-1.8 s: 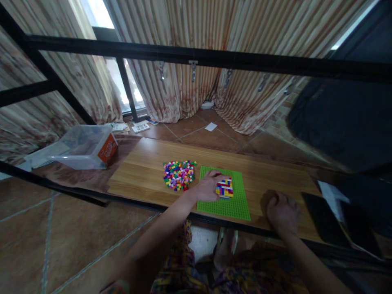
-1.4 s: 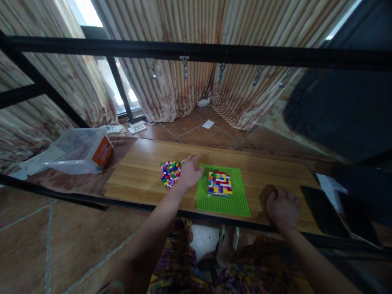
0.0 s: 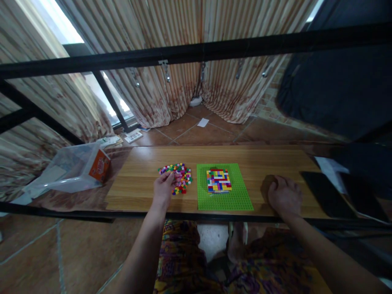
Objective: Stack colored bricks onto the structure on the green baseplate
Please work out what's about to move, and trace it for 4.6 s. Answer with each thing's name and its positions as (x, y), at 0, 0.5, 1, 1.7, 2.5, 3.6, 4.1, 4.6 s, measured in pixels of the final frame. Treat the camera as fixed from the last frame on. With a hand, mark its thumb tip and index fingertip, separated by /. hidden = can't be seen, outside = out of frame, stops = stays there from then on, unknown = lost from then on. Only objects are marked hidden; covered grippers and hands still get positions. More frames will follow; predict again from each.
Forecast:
left hand: (178, 173)/(175, 175) (178, 172)/(176, 173) (179, 176)/(178, 174) (176, 173)/(179, 169) (163, 171)/(166, 172) (169, 172)/(168, 173) (172, 178)/(169, 176) (174, 178)/(173, 177)

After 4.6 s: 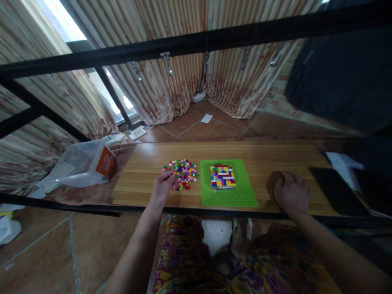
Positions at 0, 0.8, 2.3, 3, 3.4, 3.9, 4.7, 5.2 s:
left hand: (178, 174)/(176, 173) (174, 172)/(173, 174) (178, 173)/(181, 169) (179, 166)/(176, 164) (177, 168)/(176, 168) (174, 167)/(172, 168) (179, 171)/(178, 171) (179, 169)/(178, 169)

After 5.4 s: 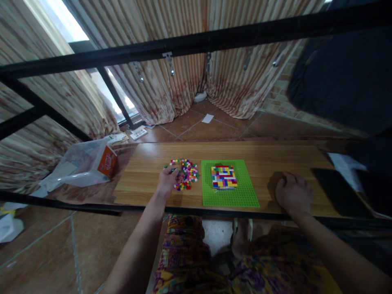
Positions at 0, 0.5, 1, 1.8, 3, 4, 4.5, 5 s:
left hand: (181, 169)/(181, 168) (181, 171)/(179, 169) (182, 168)/(181, 167) (182, 169)/(180, 167) (180, 166)/(178, 169) (176, 162)/(180, 159) (183, 166)/(182, 166) (182, 168)/(179, 170)

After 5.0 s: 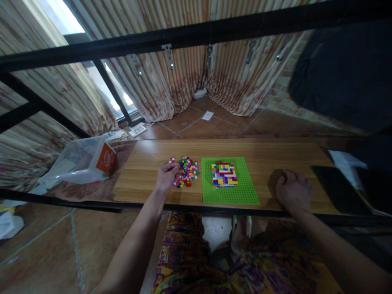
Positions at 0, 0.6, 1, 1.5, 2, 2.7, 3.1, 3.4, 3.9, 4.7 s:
left hand: (182, 166)/(179, 168) (181, 170)/(180, 168) (179, 169)/(179, 165) (178, 169)/(178, 167) (176, 169)/(175, 166) (207, 165)/(214, 162) (211, 165)/(216, 158) (211, 164)/(216, 155) (211, 164)/(217, 156) (184, 183)/(188, 181)

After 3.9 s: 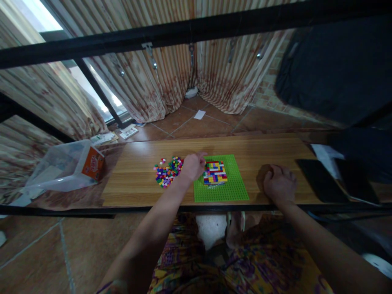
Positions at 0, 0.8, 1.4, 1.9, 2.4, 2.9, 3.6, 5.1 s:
left hand: (202, 164)/(208, 155) (175, 184)/(180, 181) (187, 179)/(188, 179) (186, 175)/(189, 174) (199, 165)/(203, 162) (202, 165)/(206, 163) (203, 166)/(207, 164) (170, 167)/(171, 167)

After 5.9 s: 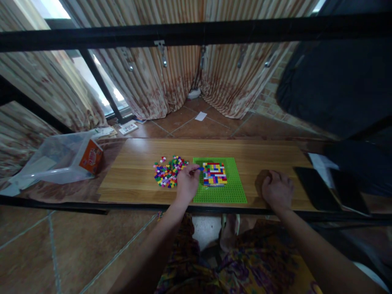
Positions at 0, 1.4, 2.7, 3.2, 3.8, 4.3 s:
small white brick: hidden hidden hidden (187, 163) (203, 165) (202, 166)
left hand: (198, 171)/(201, 167) (203, 169)/(204, 167) (182, 178)/(188, 175) (187, 173)/(191, 171) (199, 169)/(204, 167) (200, 168)/(205, 167)

